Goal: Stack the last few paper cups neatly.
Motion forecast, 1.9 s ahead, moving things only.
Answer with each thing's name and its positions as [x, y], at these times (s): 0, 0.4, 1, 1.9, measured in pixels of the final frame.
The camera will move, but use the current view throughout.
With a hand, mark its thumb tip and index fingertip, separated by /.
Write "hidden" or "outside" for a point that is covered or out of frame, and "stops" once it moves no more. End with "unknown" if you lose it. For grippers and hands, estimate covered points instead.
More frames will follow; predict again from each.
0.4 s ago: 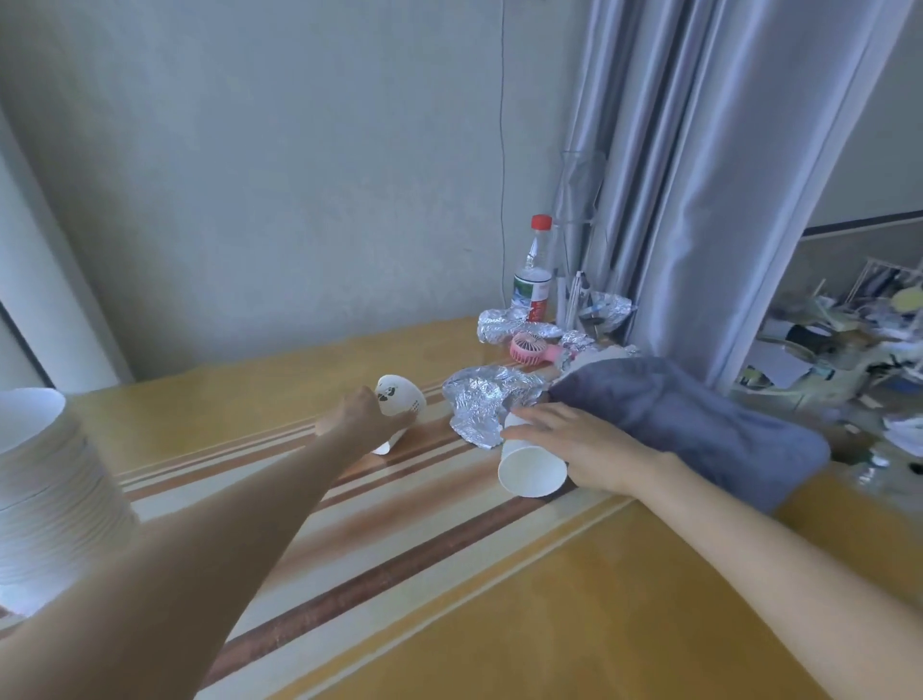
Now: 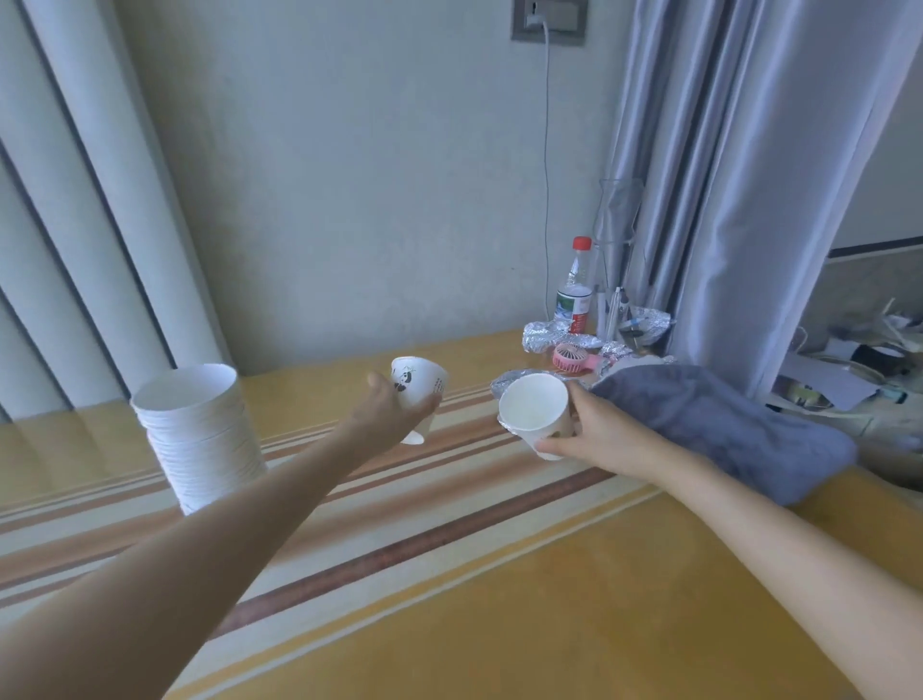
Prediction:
white paper cup with dark print: [417, 395] [172, 294] [170, 374] [171, 418]
white paper cup with green leaf print: [538, 414] [380, 350] [317, 339] [173, 337]
left hand: [436, 389]/[388, 389] [214, 285]/[166, 274] [212, 389]/[193, 373] [121, 583]/[114, 532]
right hand: [526, 448]/[537, 391] [360, 351]/[385, 327] [286, 337]/[327, 320] [132, 344]/[191, 318]

